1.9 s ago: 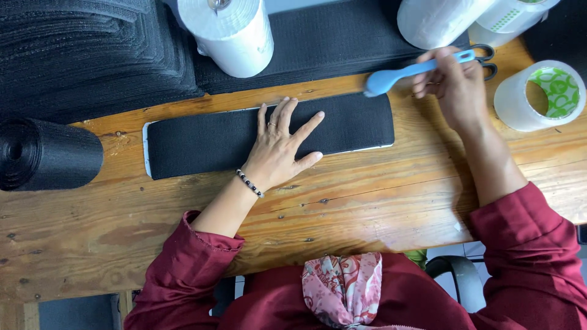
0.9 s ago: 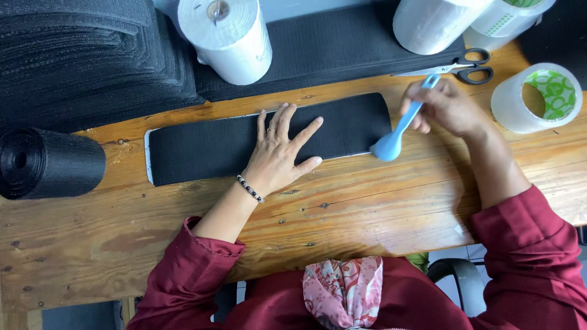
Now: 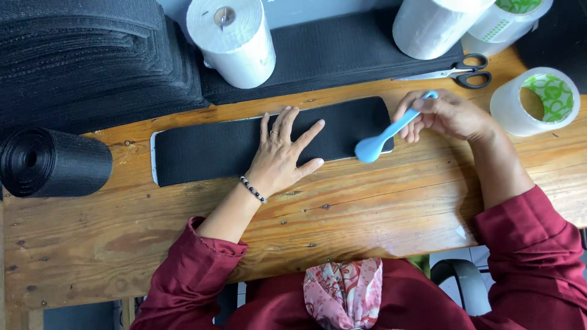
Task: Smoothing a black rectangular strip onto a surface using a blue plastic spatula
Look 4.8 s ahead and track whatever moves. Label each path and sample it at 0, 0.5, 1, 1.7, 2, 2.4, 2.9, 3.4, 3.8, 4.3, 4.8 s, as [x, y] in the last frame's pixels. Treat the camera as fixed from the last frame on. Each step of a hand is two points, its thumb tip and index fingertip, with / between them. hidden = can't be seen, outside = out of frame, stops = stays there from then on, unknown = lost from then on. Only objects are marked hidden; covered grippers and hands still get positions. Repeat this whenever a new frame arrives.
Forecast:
blue plastic brush (spatula): [394, 129] [401, 83] [400, 84] [403, 98] [373, 102] [404, 92] [375, 132] [376, 96] [413, 95] [448, 110] [448, 110]
right hand: [414, 105]/[396, 120] [438, 69]/[409, 70] [438, 70]/[410, 71] [434, 70]/[409, 88] [403, 82]/[380, 93] [435, 65]/[410, 84] [391, 103]/[373, 122] [402, 80]/[381, 85] [446, 63]/[412, 82] [364, 147]/[371, 91] [366, 166]/[371, 100]

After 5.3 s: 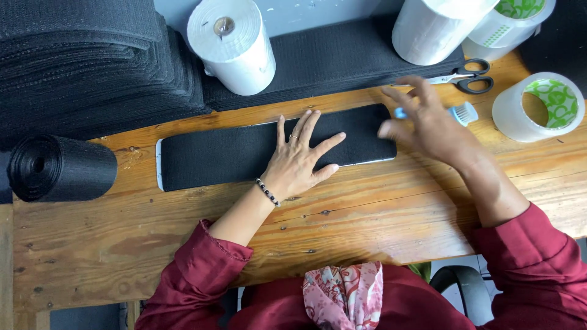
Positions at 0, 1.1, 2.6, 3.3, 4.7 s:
blue plastic brush (spatula): [455, 114] [395, 101] [370, 141] [416, 83] [386, 105]
black rectangular strip with white backing: [276, 148] [277, 149] [282, 145] [287, 144] [291, 141]
left hand: [337, 167]/[343, 135] [333, 165]/[337, 132] [321, 165]/[324, 126] [320, 164]/[315, 123] [318, 163]/[322, 123]
right hand: [381, 132]/[384, 86] [423, 72]/[404, 86] [383, 116]/[372, 131] [451, 58]/[427, 73] [406, 83]/[391, 92]

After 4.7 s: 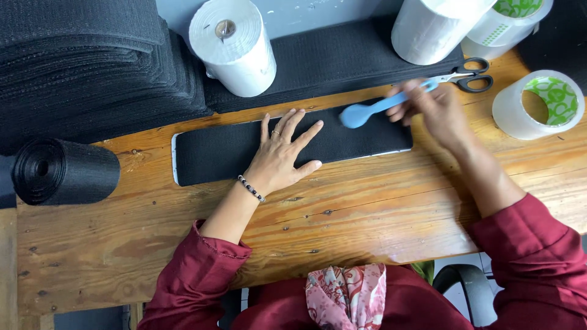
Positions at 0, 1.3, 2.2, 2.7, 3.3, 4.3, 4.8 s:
blue plastic brush (spatula): [385, 105] [366, 110] [386, 112] [408, 88] [384, 126] [392, 98] [398, 110]
right hand: [404, 83]/[390, 92] [384, 97]/[371, 103] [405, 79]/[387, 98] [439, 60]/[415, 79] [400, 92]/[387, 110] [420, 72]/[402, 83] [425, 73]/[401, 88]

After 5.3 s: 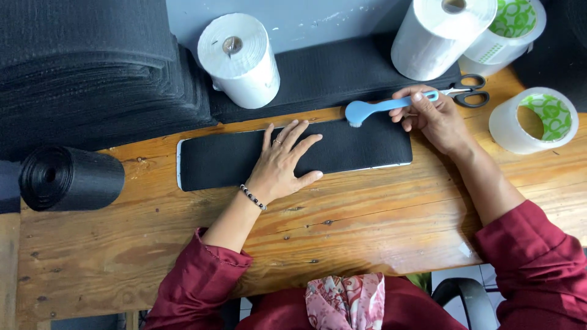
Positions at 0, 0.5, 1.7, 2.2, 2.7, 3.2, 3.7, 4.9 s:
blue plastic brush (spatula): [387, 105] [374, 125] [417, 129] [425, 127] [416, 130] [406, 119] [396, 115] [383, 145]
black rectangular strip with white backing: [294, 153] [296, 152] [282, 151] stops
left hand: [322, 175]/[320, 137] [322, 174]/[316, 138] [307, 172]/[312, 138] [307, 173]/[312, 139] [307, 174]/[313, 139] [306, 174]/[316, 140] [312, 172]/[317, 140] [314, 173]/[318, 142]
right hand: [413, 93]/[396, 94] [394, 107]/[381, 112] [433, 96]/[421, 116] [442, 93]/[430, 112] [431, 98]/[420, 116] [431, 91]/[414, 107] [424, 93]/[405, 106] [397, 117]/[387, 131]

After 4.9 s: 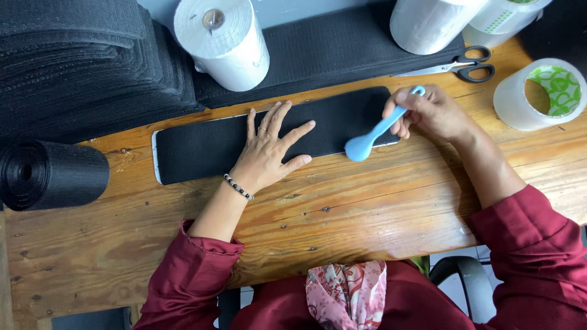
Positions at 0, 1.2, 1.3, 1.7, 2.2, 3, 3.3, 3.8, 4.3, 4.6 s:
blue plastic brush (spatula): [382, 126] [375, 93] [376, 84] [369, 90] [369, 87] [371, 100] [371, 121] [370, 120] [368, 112] [366, 91]
black rectangular strip with white backing: [275, 137] [284, 137] [286, 137] [287, 138] [287, 138] [294, 139] [295, 138] [296, 137] stops
left hand: [309, 158]/[313, 124] [317, 157]/[321, 123] [319, 157]/[324, 123] [320, 158]/[327, 123] [320, 157]/[326, 123] [318, 161]/[322, 122] [318, 162]/[307, 114] stops
right hand: [397, 95]/[386, 111] [403, 71]/[384, 83] [403, 67]/[384, 75] [397, 70]/[377, 77] [396, 70]/[377, 75] [394, 76]/[379, 90] [389, 87]/[375, 110] [386, 88]/[375, 106] [389, 83]/[374, 98] [393, 75]/[373, 79]

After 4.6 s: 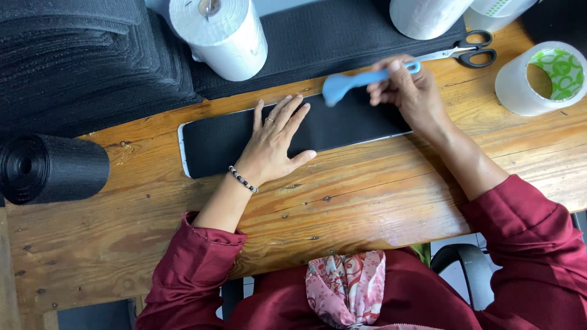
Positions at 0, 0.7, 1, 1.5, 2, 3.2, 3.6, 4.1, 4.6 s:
blue plastic brush (spatula): [366, 79] [370, 92] [391, 69] [364, 93] [367, 88] [418, 75] [408, 90] [400, 83] [379, 88]
black rectangular strip with white backing: [300, 127] [302, 128] [300, 129] [275, 137] [253, 145] stops
left hand: [312, 154]/[308, 106] [316, 152]/[308, 106] [307, 154]/[311, 116] [319, 157]/[311, 109] [341, 156]/[323, 101] [337, 150]/[337, 109] [337, 151]/[338, 109] [335, 153]/[338, 112] [342, 149]/[334, 100]
right hand: [393, 61]/[373, 66] [396, 64]/[380, 82] [421, 45]/[399, 58] [387, 65]/[369, 82] [391, 62]/[371, 78] [442, 40]/[423, 65] [419, 56]/[407, 87] [422, 50]/[405, 74] [401, 59]/[384, 79]

